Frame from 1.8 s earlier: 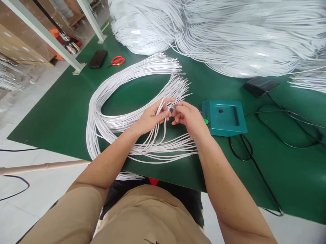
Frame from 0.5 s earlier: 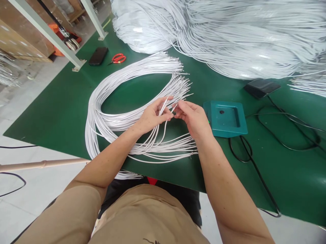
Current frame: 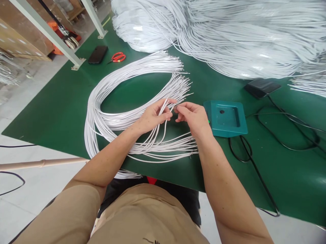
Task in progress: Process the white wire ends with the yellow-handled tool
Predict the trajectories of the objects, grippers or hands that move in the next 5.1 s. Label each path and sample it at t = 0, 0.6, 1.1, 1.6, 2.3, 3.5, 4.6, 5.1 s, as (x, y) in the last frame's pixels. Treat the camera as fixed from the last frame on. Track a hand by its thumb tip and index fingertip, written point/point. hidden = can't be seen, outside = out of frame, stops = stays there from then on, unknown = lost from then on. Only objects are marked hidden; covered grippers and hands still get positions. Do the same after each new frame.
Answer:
small bunch of white wires: (158, 125) (159, 126) (159, 127) (159, 127) (157, 126) (161, 131) (160, 133) (160, 128)
left hand: (174, 115)/(176, 103) (174, 114)/(174, 105) (172, 115)/(174, 105) (171, 115)/(174, 105) (170, 115)/(172, 104) (176, 123)/(176, 118) (180, 123)/(177, 119) (176, 115)/(169, 115)
right hand: (177, 105)/(176, 108) (182, 108)/(180, 107) (187, 113)/(185, 109) (190, 111)/(185, 112) (203, 102)/(205, 95) (197, 125)/(190, 127) (196, 104)/(190, 112) (181, 104)/(175, 107)

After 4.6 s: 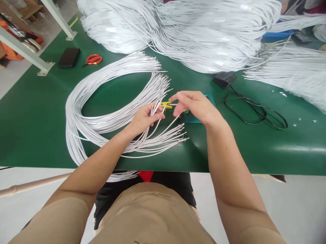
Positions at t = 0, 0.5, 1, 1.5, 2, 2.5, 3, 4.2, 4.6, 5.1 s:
small bunch of white wires: (148, 126) (147, 122) (147, 121) (146, 121) (146, 122) (148, 123) (146, 124) (144, 123) stops
left hand: (164, 114)/(161, 111) (160, 108)/(154, 109) (160, 108)/(154, 109) (158, 107)/(153, 108) (157, 108)/(152, 107) (159, 109)/(161, 98) (158, 109)/(159, 99) (156, 109)/(156, 100) (156, 109)/(156, 104) (152, 111)/(154, 101)
right hand: (175, 94)/(171, 102) (162, 97)/(158, 100) (161, 102)/(160, 102) (163, 103)/(163, 105) (162, 104)/(162, 105) (162, 102)/(160, 106) (172, 103)/(170, 104) (182, 96)/(182, 89) (149, 127)/(148, 129) (156, 108)/(157, 115)

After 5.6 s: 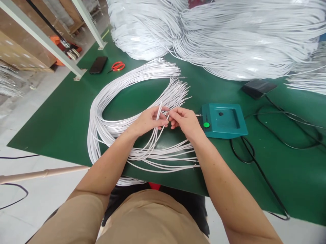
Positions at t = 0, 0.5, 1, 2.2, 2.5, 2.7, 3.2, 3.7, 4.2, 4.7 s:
left hand: (169, 123)/(169, 111) (170, 120)/(163, 116) (170, 119)/(161, 117) (169, 119)/(171, 113) (169, 120)/(173, 112) (173, 118)/(173, 109) (174, 114)/(173, 106) (174, 118)/(174, 110) (173, 118)/(174, 111) (172, 111)/(171, 113)
right hand: (167, 109)/(170, 117) (170, 106)/(171, 115) (171, 111)/(168, 108) (168, 114)/(170, 116) (170, 115)/(171, 116) (176, 113)/(175, 117) (188, 113)/(186, 110) (188, 115)/(187, 117) (198, 108)/(198, 103) (162, 131)/(162, 132)

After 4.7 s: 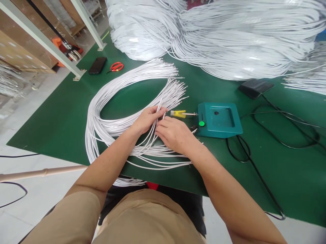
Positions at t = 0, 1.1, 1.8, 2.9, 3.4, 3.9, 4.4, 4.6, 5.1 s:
left hand: (168, 110)/(167, 112) (172, 120)/(167, 115) (171, 118)/(159, 117) (169, 117)/(172, 109) (169, 117)/(172, 109) (170, 117)/(170, 109) (168, 116)/(170, 109) (168, 117)/(171, 110) (168, 117)/(168, 109)
right hand: (157, 130)/(158, 131) (167, 111)/(172, 115) (169, 107)/(172, 111) (170, 111)/(170, 111) (171, 108)/(170, 112) (179, 112)/(178, 111) (188, 113)/(183, 115) (188, 112)/(183, 115) (197, 106)/(197, 101)

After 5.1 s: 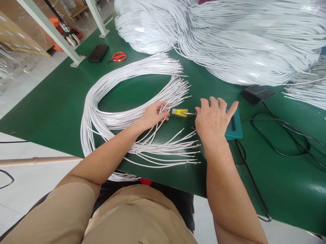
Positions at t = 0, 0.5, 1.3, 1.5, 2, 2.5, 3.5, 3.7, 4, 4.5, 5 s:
left hand: (169, 115)/(170, 107) (171, 112)/(170, 110) (174, 116)/(164, 114) (175, 115)/(163, 113) (175, 115)/(165, 113) (175, 115)/(164, 114) (172, 114)/(173, 98) (172, 114)/(173, 98) (172, 114)/(176, 102) (172, 115)/(177, 107) (172, 116)/(175, 106)
right hand: (201, 106)/(200, 101) (156, 130)/(158, 133) (171, 109)/(174, 113) (179, 103)/(179, 104) (176, 106)/(178, 109) (176, 109)/(175, 107) (183, 98)/(173, 108) (181, 99)/(174, 107) (175, 105)/(173, 108) (176, 110)/(173, 112) (176, 109)/(173, 116)

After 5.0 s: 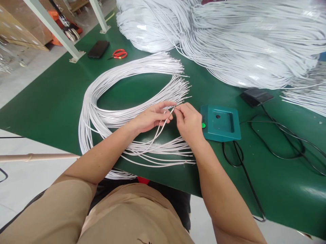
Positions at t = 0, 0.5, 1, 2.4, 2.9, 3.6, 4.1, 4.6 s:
left hand: (172, 115)/(175, 105) (169, 118)/(172, 106) (169, 118)/(173, 108) (171, 120)/(175, 108) (172, 120)/(173, 111) (174, 117)/(171, 116) stops
right hand: (176, 109)/(173, 115) (189, 113)/(184, 115) (190, 111)/(187, 112) (173, 107)/(173, 113) (174, 107)/(175, 110) (175, 108)/(174, 107) (178, 105)/(174, 107) (174, 109)/(172, 109)

